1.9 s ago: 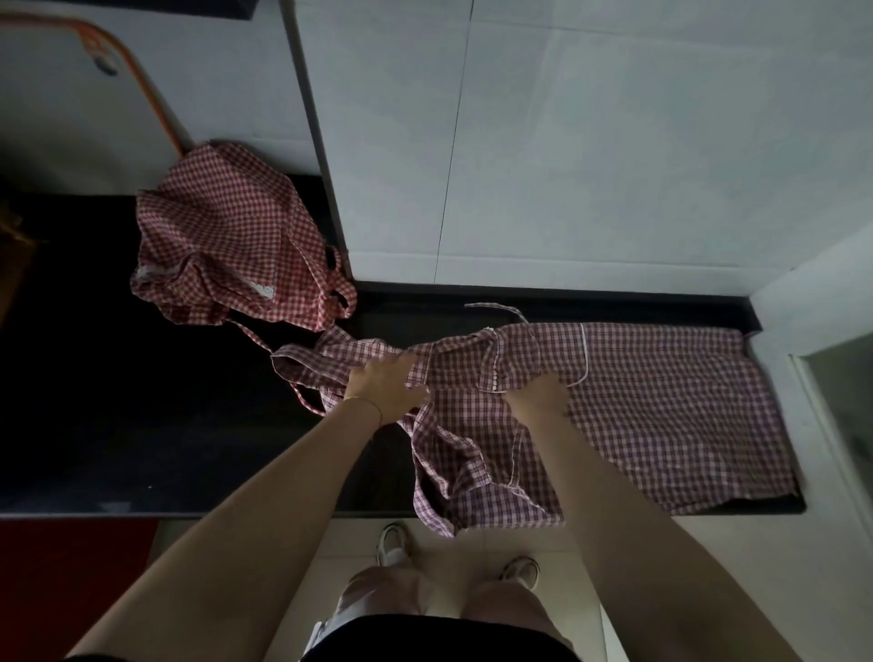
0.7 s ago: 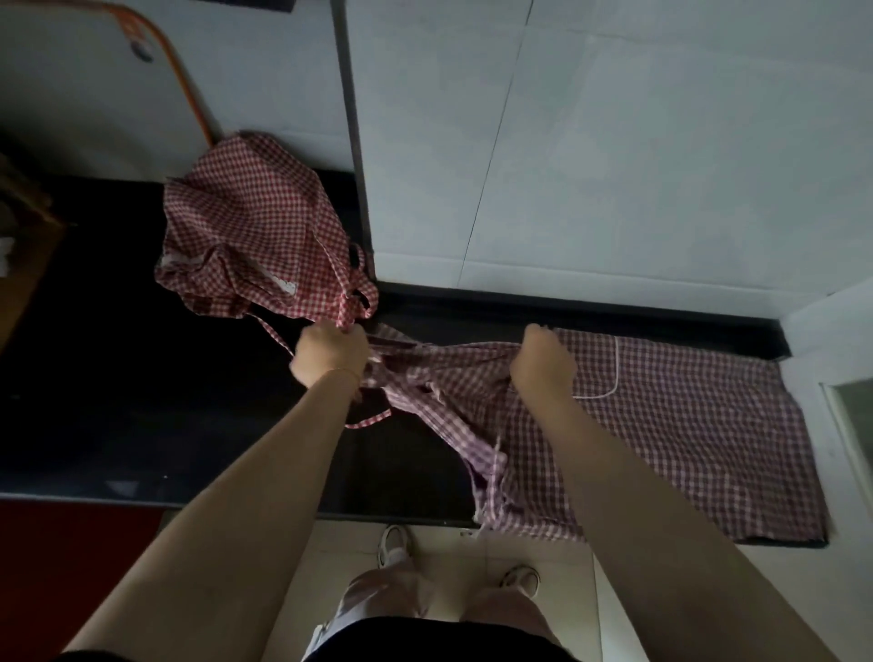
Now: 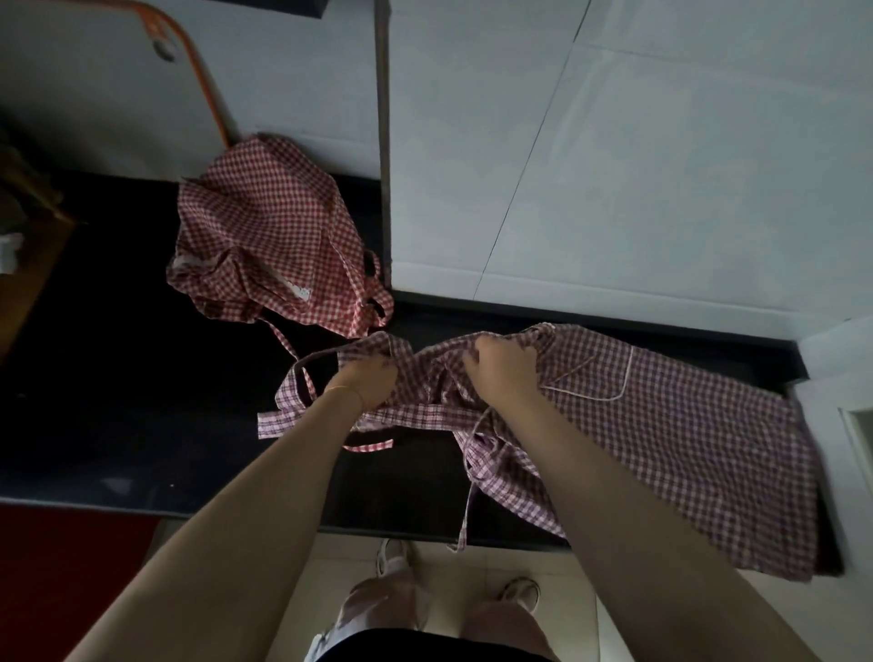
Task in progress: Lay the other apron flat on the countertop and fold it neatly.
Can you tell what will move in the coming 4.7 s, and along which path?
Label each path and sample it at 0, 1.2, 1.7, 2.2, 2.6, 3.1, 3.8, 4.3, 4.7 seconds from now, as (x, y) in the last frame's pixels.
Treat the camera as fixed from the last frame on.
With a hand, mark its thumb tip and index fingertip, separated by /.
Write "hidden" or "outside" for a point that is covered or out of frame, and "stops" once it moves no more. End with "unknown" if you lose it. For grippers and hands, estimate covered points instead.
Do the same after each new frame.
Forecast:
purple checked apron with white-trimmed pocket: (580, 426) (583, 431) (551, 426) (573, 432) (598, 446) (591, 445) (599, 458) (593, 456) (613, 461)
left hand: (387, 367)/(383, 368) (369, 372)/(356, 359) (511, 448)/(501, 414) (533, 471)/(533, 439) (540, 526)/(534, 546) (509, 498)/(515, 507) (536, 547)/(546, 545) (542, 533)/(547, 541) (617, 536)/(621, 535)
right hand: (466, 351)/(480, 350) (497, 371)/(505, 364) (538, 425)/(574, 400) (679, 512)/(687, 494) (741, 544)/(734, 561) (742, 528)/(731, 533) (772, 535)/(755, 534) (764, 548)/(754, 549) (692, 554)/(672, 560)

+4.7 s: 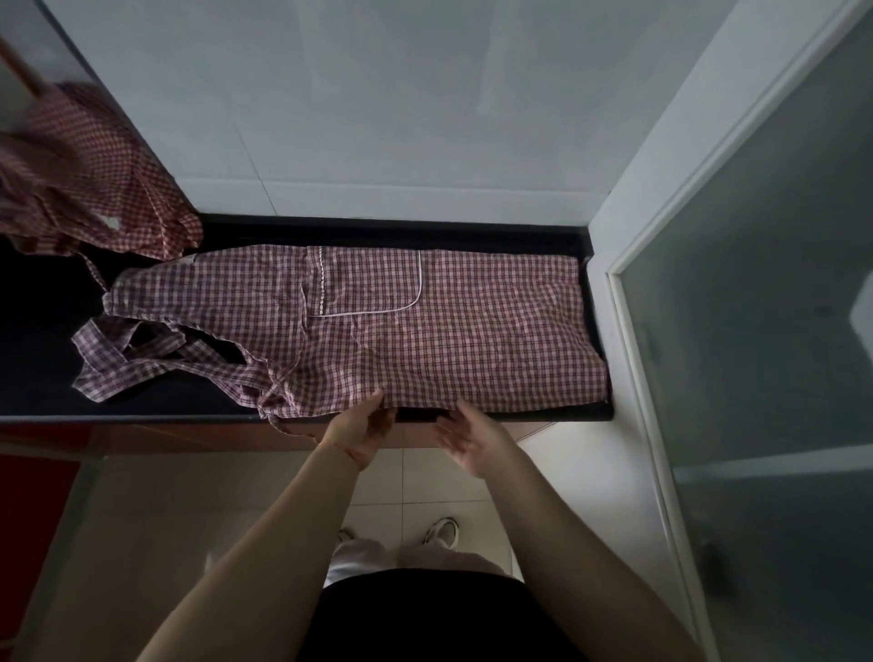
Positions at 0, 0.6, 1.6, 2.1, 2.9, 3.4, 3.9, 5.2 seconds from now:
purple checked apron with white-trimmed pocket: (379, 330) (373, 333) (354, 318) (347, 317) (341, 317) (344, 317) (353, 313) (341, 304)
left hand: (385, 394)/(388, 392) (407, 425)/(413, 397) (386, 365)/(374, 369) (392, 346)/(368, 371) (382, 352)/(375, 362) (395, 352)/(386, 349) (530, 312)/(531, 310) (508, 266)/(524, 259)
right hand: (454, 403)/(447, 415) (473, 410)/(477, 407) (555, 351)/(554, 359) (478, 346)/(494, 349) (537, 353)/(546, 356) (538, 352)/(547, 352) (539, 328)/(547, 328) (547, 263)/(546, 257)

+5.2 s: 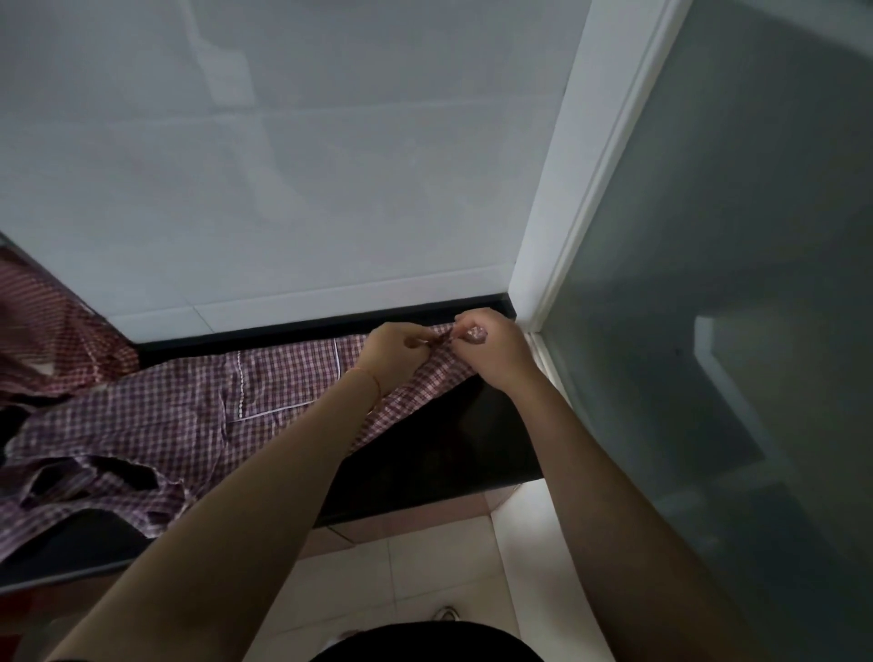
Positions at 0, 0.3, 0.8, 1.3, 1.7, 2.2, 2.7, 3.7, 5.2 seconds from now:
purple checked apron with white-trimmed pocket: (266, 416) (261, 417) (254, 423) (254, 427) (237, 413) (261, 428) (261, 412) (252, 418) (233, 303)
left hand: (423, 349)/(438, 339) (424, 340)/(436, 334) (434, 344)/(434, 345) (381, 375)/(388, 363) (339, 370)/(350, 364) (383, 393)/(377, 409) (349, 350)/(367, 349) (368, 398)/(362, 405) (11, 151)/(38, 163)
right hand: (457, 341)/(454, 336) (452, 329)/(449, 326) (449, 324)/(446, 318) (463, 311)/(452, 313) (469, 302)/(460, 303) (465, 342)/(460, 349) (456, 311)/(461, 308) (452, 288)/(453, 294) (463, 4)/(464, 7)

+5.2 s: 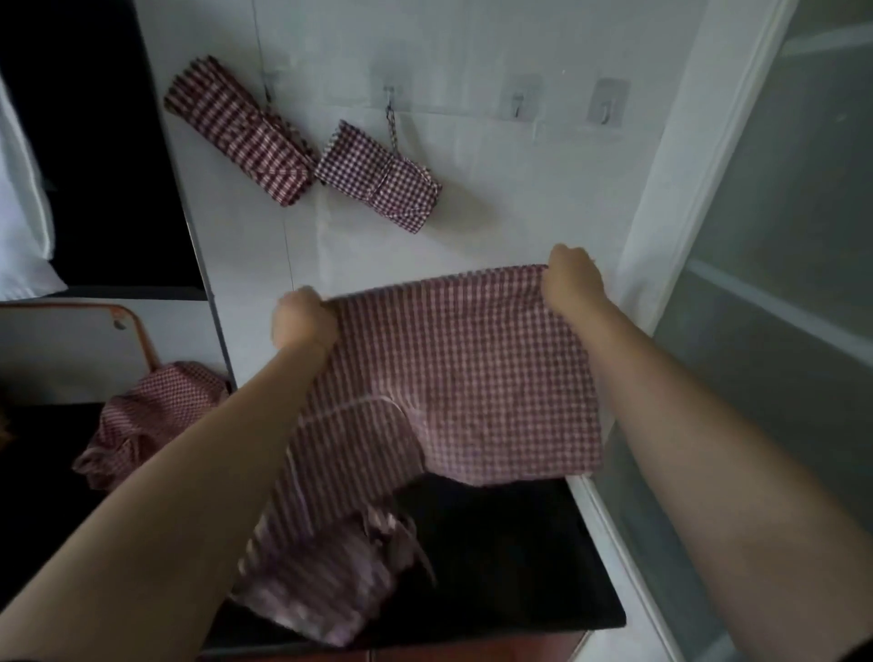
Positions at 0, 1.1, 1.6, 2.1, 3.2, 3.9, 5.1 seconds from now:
purple checked apron with white-trimmed pocket: (402, 410) (418, 535) (445, 528) (445, 517) (404, 518) (382, 516) (362, 525)
left hand: (316, 315)/(319, 320) (443, 593)/(426, 521) (439, 516)/(432, 500) (305, 476)/(286, 459) (282, 498)/(279, 493) (285, 511)/(279, 516) (277, 517)/(274, 525)
right hand: (559, 270)/(557, 270) (481, 571)/(498, 517) (505, 531)/(523, 498) (423, 479)/(431, 483) (374, 475)/(395, 478) (280, 516)/(286, 533) (313, 553)/(337, 565)

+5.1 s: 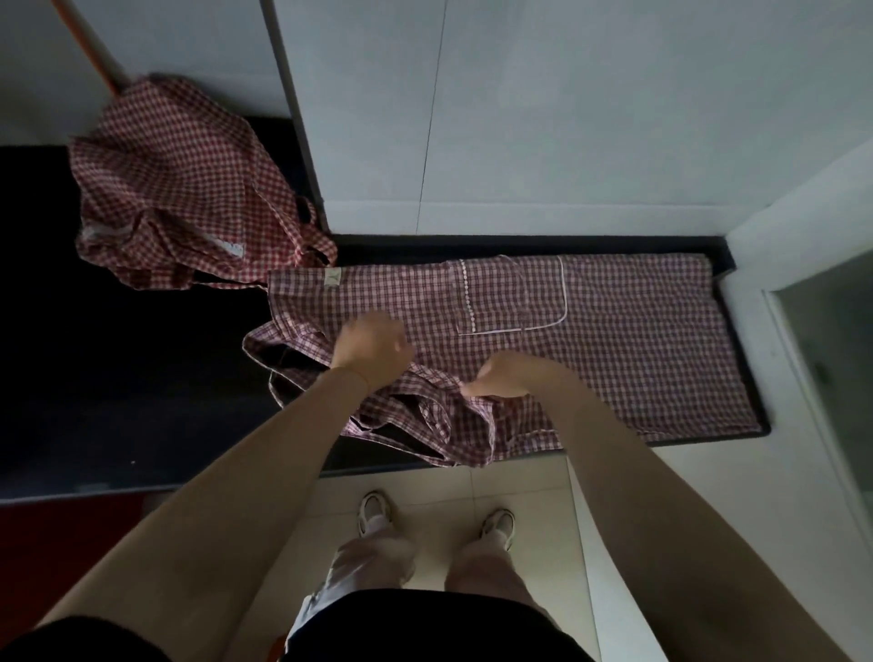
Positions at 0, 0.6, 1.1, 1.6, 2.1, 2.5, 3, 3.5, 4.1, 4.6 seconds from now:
left hand: (407, 341)/(400, 347) (421, 398)/(396, 405) (432, 393)/(439, 383) (448, 394)/(438, 387) (434, 392)/(418, 403) (385, 420)/(379, 415) (432, 429)/(436, 411) (459, 388)/(450, 382) (456, 434)/(454, 382) (472, 451)/(466, 415)
right hand: (462, 384)/(482, 390) (497, 383)/(524, 377) (561, 306)/(555, 300) (587, 330)/(585, 341) (491, 389)/(496, 395) (476, 402)/(475, 374) (475, 404)/(481, 368) (489, 395)/(491, 395) (474, 427)/(473, 433) (464, 455)/(472, 462)

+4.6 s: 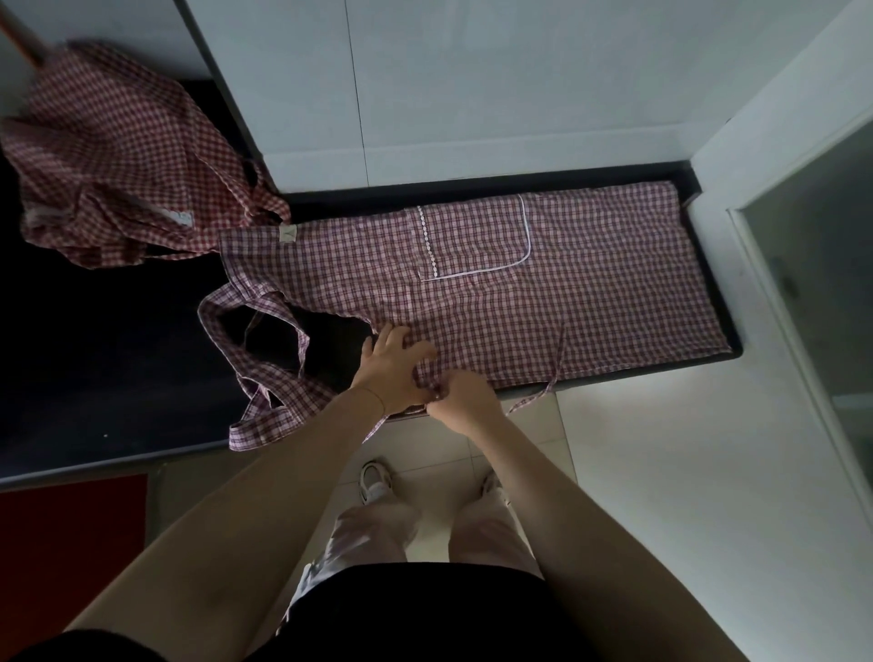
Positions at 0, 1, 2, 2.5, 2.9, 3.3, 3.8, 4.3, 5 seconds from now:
left hand: (440, 393)/(433, 361) (413, 344)/(415, 346) (435, 363)/(426, 360) (416, 396)/(418, 362) (396, 387)/(382, 392) (367, 366)/(364, 353) (418, 375)/(417, 360) (413, 384)/(418, 373) (463, 378)/(453, 314)
right hand: (435, 400)/(441, 404) (466, 362)/(474, 344) (456, 389)/(466, 404) (418, 401)/(417, 425) (420, 408)/(422, 425) (421, 405)/(433, 404) (457, 476)/(460, 474) (481, 375)/(479, 377) (488, 373)/(490, 319)

